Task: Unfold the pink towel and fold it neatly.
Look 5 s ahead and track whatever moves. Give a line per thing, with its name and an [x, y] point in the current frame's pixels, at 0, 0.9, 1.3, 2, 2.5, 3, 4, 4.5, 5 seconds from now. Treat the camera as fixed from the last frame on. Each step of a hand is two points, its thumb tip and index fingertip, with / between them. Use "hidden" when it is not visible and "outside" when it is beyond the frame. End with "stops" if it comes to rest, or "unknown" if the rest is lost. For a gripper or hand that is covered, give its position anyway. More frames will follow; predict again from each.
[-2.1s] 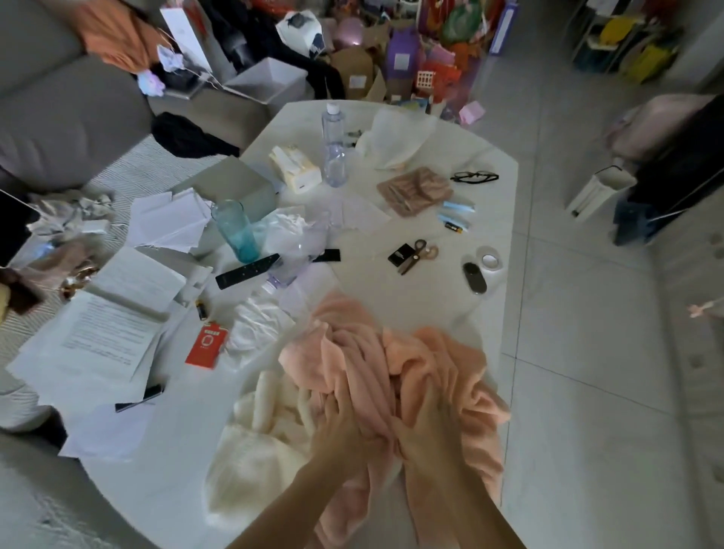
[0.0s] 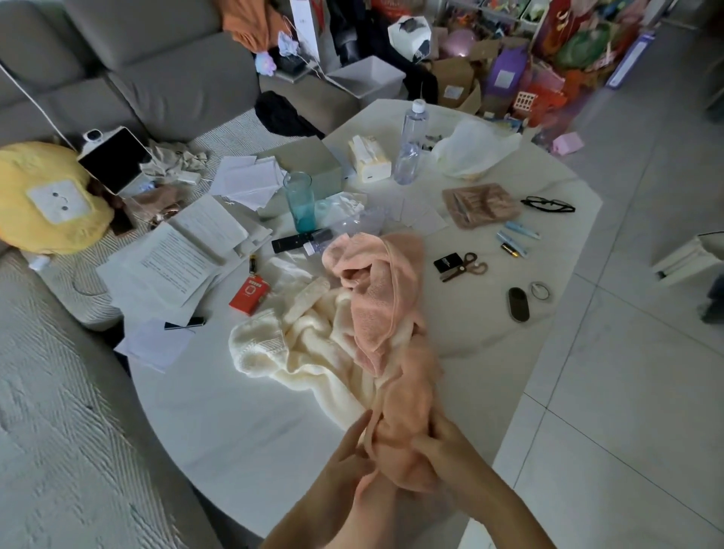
peach-pink towel: [402, 430] [380, 470] [403, 484] [410, 460] [443, 450] [440, 444] [441, 475] [435, 377] [438, 444]
left hand: [385, 465]/[380, 414] [303, 469]/[328, 452] [315, 464]/[278, 445] [389, 477]/[391, 478] [422, 435]/[450, 448] [415, 472]/[429, 472] [341, 444]/[383, 426] [299, 355]/[295, 306] [321, 463]/[327, 429]
right hand: [402, 443]/[400, 408] [426, 447]/[434, 425] [449, 452]/[431, 431] [462, 451]/[440, 441] [502, 420]/[480, 393] [506, 421]/[488, 399] [522, 387]/[519, 370] [575, 297]/[578, 254] [562, 403]/[558, 379]

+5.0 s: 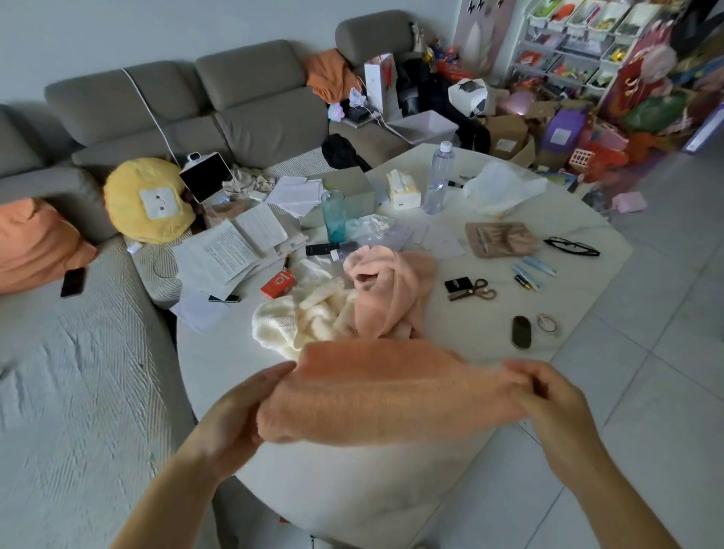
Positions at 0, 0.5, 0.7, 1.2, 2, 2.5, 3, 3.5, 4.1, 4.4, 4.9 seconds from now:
peach-pink towel: [385, 396] [394, 436] [390, 453] [378, 482] [363, 422] [401, 385] [387, 503] [384, 511] [374, 494] [373, 460] [375, 427]
left hand: [285, 381]/[300, 369] [275, 460]/[288, 456] [265, 525]/[279, 486] [253, 456]/[261, 461] [213, 347]/[231, 337] [219, 273]/[215, 312] [244, 499]/[247, 517] [261, 492]/[270, 509] [303, 468]/[309, 457] [307, 420]/[316, 417] [305, 436]/[308, 427]
right hand: [507, 391]/[501, 364] [508, 453]/[501, 457] [506, 489]/[498, 473] [522, 463]/[520, 464] [542, 368]/[528, 367] [612, 291]/[599, 308] [521, 495]/[524, 509] [492, 472]/[506, 491] [430, 455]/[446, 445] [434, 424]/[435, 415] [439, 417]/[445, 416]

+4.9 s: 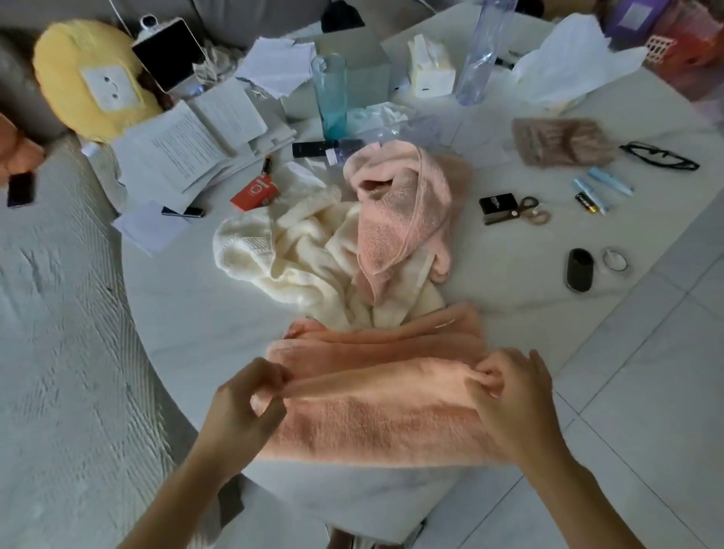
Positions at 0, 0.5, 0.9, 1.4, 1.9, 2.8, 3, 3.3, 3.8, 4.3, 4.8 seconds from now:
peach-pink towel: [379, 396] [383, 403] [392, 400] [394, 422] [380, 416] [385, 411] [397, 445] [401, 448] [418, 463] [441, 470] [451, 472]
left hand: [281, 404]/[284, 393] [308, 361]/[299, 333] [293, 353]/[288, 349] [316, 391]/[307, 400] [291, 366]/[286, 374] [280, 384]/[277, 379] [276, 449]/[279, 430] [266, 425]/[255, 421] [300, 457]/[298, 456] [319, 497]/[335, 478] [348, 519]/[340, 507]
right hand: [467, 384]/[478, 386] [454, 350]/[450, 339] [467, 331]/[466, 330] [468, 364]/[472, 371] [463, 340]/[466, 338] [498, 349]/[493, 346] [524, 383]/[528, 399] [556, 369]/[556, 373] [528, 396]/[540, 413] [565, 412]/[558, 414] [587, 372]/[581, 379]

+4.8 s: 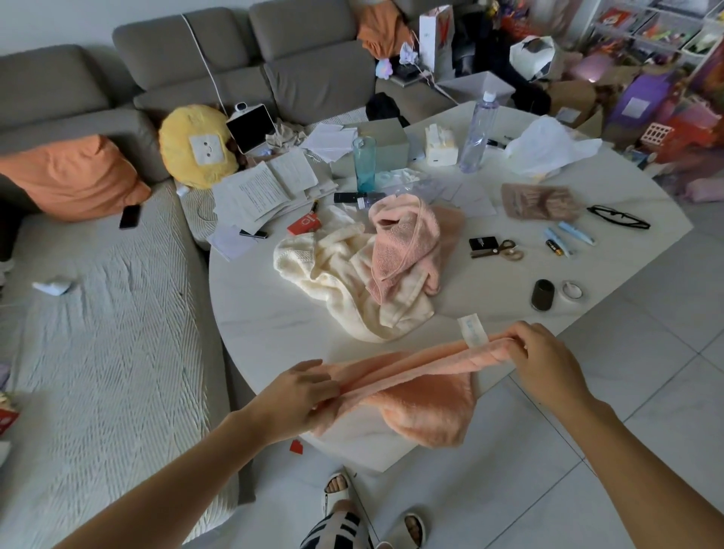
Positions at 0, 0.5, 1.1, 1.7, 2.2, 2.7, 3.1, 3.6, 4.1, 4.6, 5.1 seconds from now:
peach-pink towel: [413, 388] [415, 382] [402, 383] [400, 381] [399, 388] [390, 350] [402, 343] [402, 365] [396, 375] [398, 376] [404, 378]
left hand: [345, 394]/[341, 398] [340, 394]/[335, 391] [336, 409]/[332, 413] [324, 358]/[319, 362] [302, 365]/[293, 372] [267, 280]/[256, 289] [278, 302]/[269, 311] [312, 344]/[312, 341] [337, 411]/[343, 405] [350, 413]/[359, 413] [347, 402]/[361, 398]
right hand: [511, 340]/[507, 345] [509, 337]/[503, 341] [493, 344]/[488, 345] [490, 381]/[487, 371] [498, 382]/[494, 373] [517, 285]/[517, 278] [528, 282]/[518, 282] [507, 370]/[506, 377] [502, 406]/[515, 416] [498, 399]/[509, 408] [505, 399]/[514, 410]

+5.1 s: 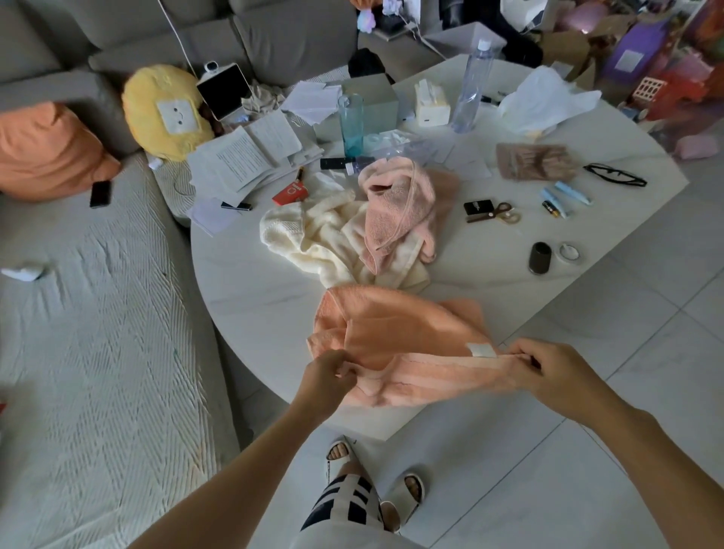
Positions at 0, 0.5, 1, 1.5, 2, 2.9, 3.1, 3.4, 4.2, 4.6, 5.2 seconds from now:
peach-pink towel: [405, 349] [416, 308] [405, 310] [411, 328] [408, 330] [404, 331] [401, 331] [399, 328] [400, 298] [383, 298] [367, 425]
left hand: [346, 375]/[361, 370] [295, 301]/[325, 279] [293, 280]/[299, 256] [320, 313]/[329, 284] [290, 319]/[312, 303] [280, 307]/[290, 304] [271, 307]/[281, 302] [259, 290]/[285, 285] [259, 249]/[259, 242] [228, 252]/[243, 242] [251, 414]/[254, 430]
right hand: [509, 364]/[518, 374] [560, 242]/[549, 238] [553, 235]/[537, 233] [555, 248]/[537, 247] [549, 257]/[532, 255] [544, 276]/[556, 262] [536, 283]/[543, 277] [525, 295]/[519, 286] [550, 213]/[534, 206] [555, 230]/[535, 232] [499, 411]/[493, 432]

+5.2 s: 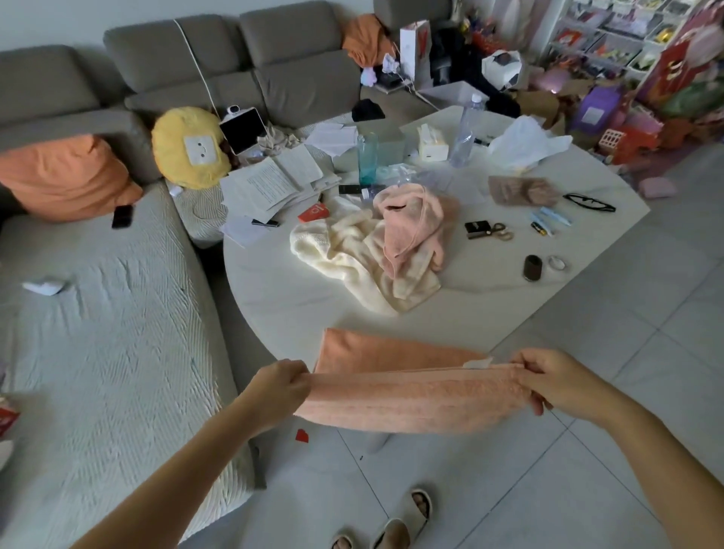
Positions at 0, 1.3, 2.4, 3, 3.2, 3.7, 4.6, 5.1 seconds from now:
peach-pink towel: [405, 385] [377, 362] [396, 354] [415, 362] [411, 361] [418, 368] [450, 324] [468, 299]
left hand: [304, 379]/[306, 394] [319, 341]/[316, 336] [310, 381]/[333, 362] [395, 315]/[393, 324] [392, 310]/[392, 327] [403, 317]/[404, 312] [415, 296]/[397, 284] [480, 343]/[459, 300]
right hand: [513, 371]/[510, 383] [435, 304]/[442, 301] [370, 395]/[374, 385] [462, 369]/[454, 364] [459, 343]/[466, 351] [460, 360]/[458, 368] [482, 300]/[482, 302] [495, 285]/[502, 290]

